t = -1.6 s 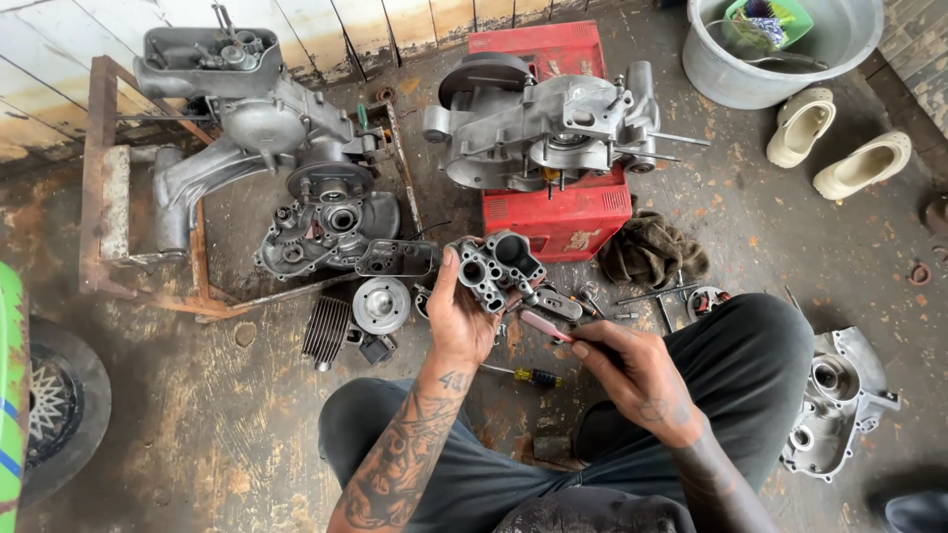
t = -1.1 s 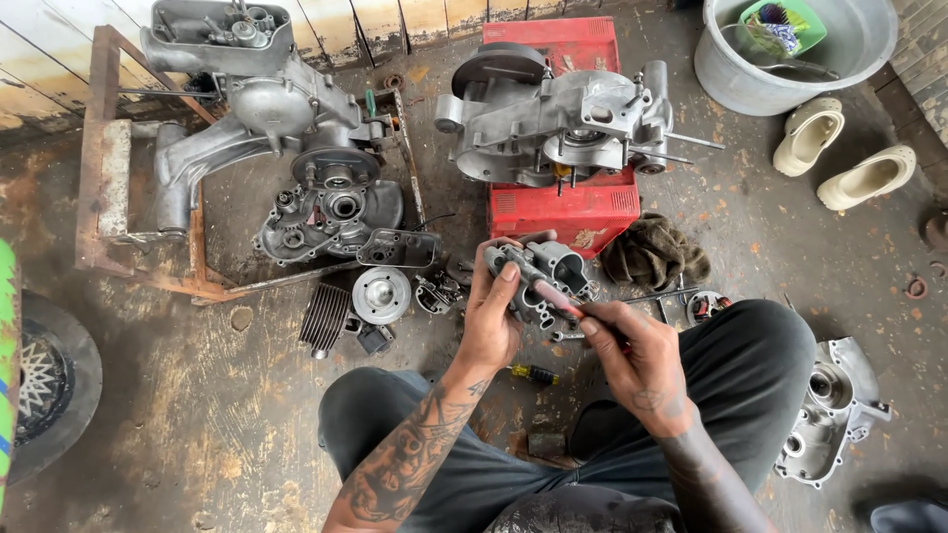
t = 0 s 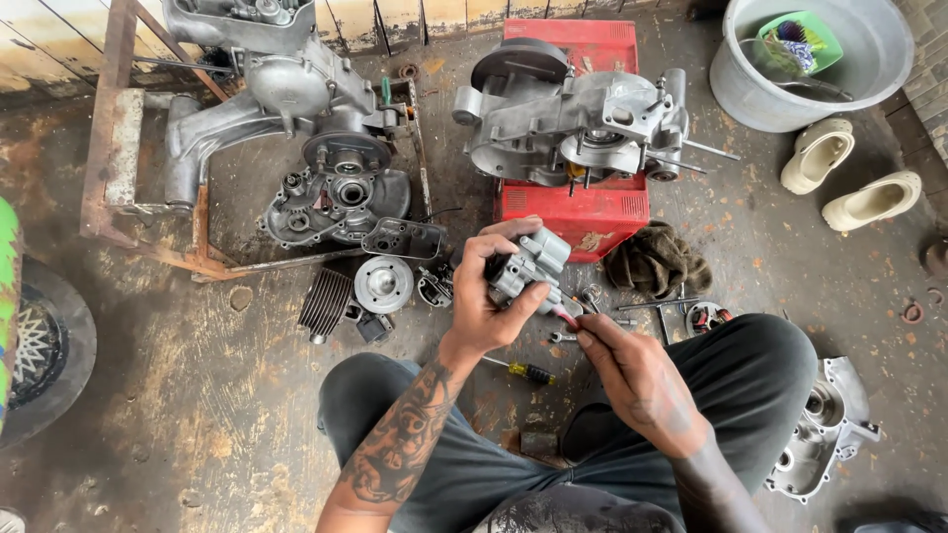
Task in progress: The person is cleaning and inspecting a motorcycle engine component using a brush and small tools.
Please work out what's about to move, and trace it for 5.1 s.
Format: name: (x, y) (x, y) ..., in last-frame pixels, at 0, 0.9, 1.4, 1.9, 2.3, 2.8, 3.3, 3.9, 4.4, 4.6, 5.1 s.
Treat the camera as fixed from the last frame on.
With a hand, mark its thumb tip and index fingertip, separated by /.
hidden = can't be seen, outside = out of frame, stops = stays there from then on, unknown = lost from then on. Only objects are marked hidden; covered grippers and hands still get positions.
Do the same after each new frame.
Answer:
grey metal carburetor body: (529, 269) (452, 251) (525, 293) (514, 290) (528, 289) (530, 302) (562, 304) (615, 324) (592, 194) (583, 190) (544, 207)
small red-handled brush: (575, 324) (613, 351) (575, 312) (575, 319) (590, 316) (587, 312) (629, 271) (666, 261) (683, 164) (653, 158) (637, 186)
left hand: (542, 289)/(516, 253) (461, 260)/(425, 234) (557, 316)/(492, 293) (543, 321)/(471, 290) (559, 314)/(505, 316) (546, 326)/(538, 314) (572, 350)/(562, 390) (621, 364)/(583, 376) (575, 252)/(572, 193) (594, 227)/(569, 167) (563, 223)/(523, 170)
right hand: (583, 345)/(573, 335) (630, 383)/(605, 353) (591, 338)/(584, 313) (596, 343)/(584, 322) (605, 338)/(594, 318) (603, 338)/(592, 317) (647, 282)/(602, 269) (672, 312)/(640, 272) (620, 233)/(648, 170) (611, 219)/(624, 153) (640, 184)/(635, 206)

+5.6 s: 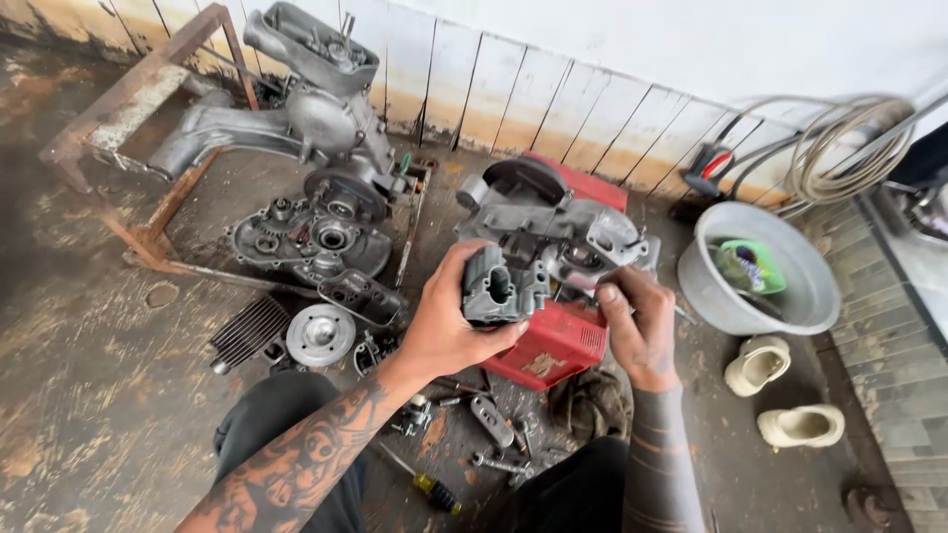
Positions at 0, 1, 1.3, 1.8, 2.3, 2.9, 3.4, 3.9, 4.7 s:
grey metal carburetor body: (502, 289) (486, 298) (476, 298) (485, 295) (480, 294) (478, 301) (478, 304) (481, 311) (488, 314)
small red-handled brush: (604, 292) (550, 299) (549, 307) (575, 290) (565, 300) (573, 315) (568, 315) (549, 322) (582, 307)
left hand: (522, 324)/(497, 250) (515, 337)/(486, 272) (504, 330)/(472, 269) (508, 334)/(476, 272) (504, 333)/(472, 270) (492, 338)/(470, 264) (491, 343)/(472, 270) (497, 350)/(477, 284) (504, 348)/(479, 292)
right hand: (602, 284)/(596, 304) (550, 291)/(569, 319) (549, 305)/(570, 323) (572, 292)/(591, 309) (565, 301)/(581, 316) (568, 318)/(589, 322) (563, 315)/(585, 321) (550, 319)/(571, 328) (572, 311)/(585, 335)

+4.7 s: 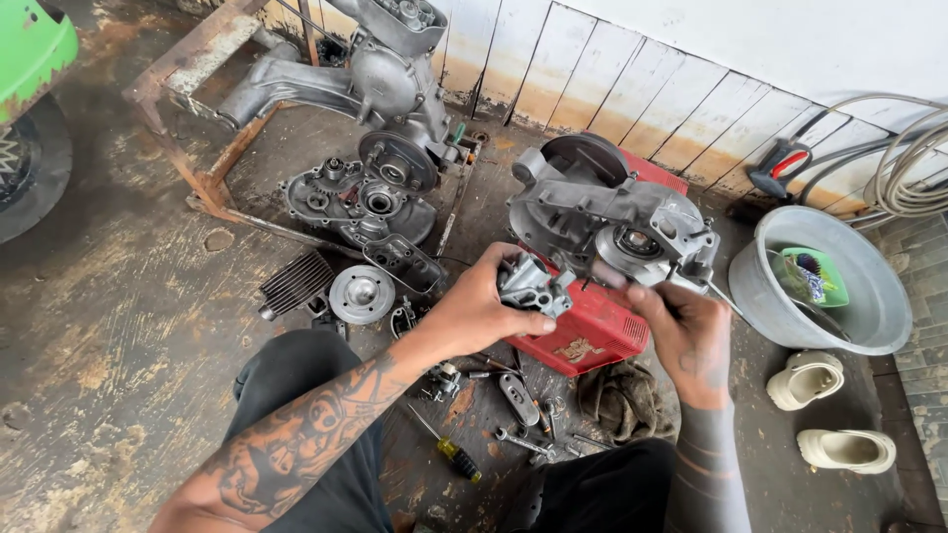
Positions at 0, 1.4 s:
grey metal carburetor body: (533, 287) (556, 311)
small red-handled brush: (634, 290) (656, 280)
left hand: (547, 323)/(525, 264) (536, 322)/(558, 270)
right hand: (623, 293)/(633, 320) (670, 283)/(638, 296)

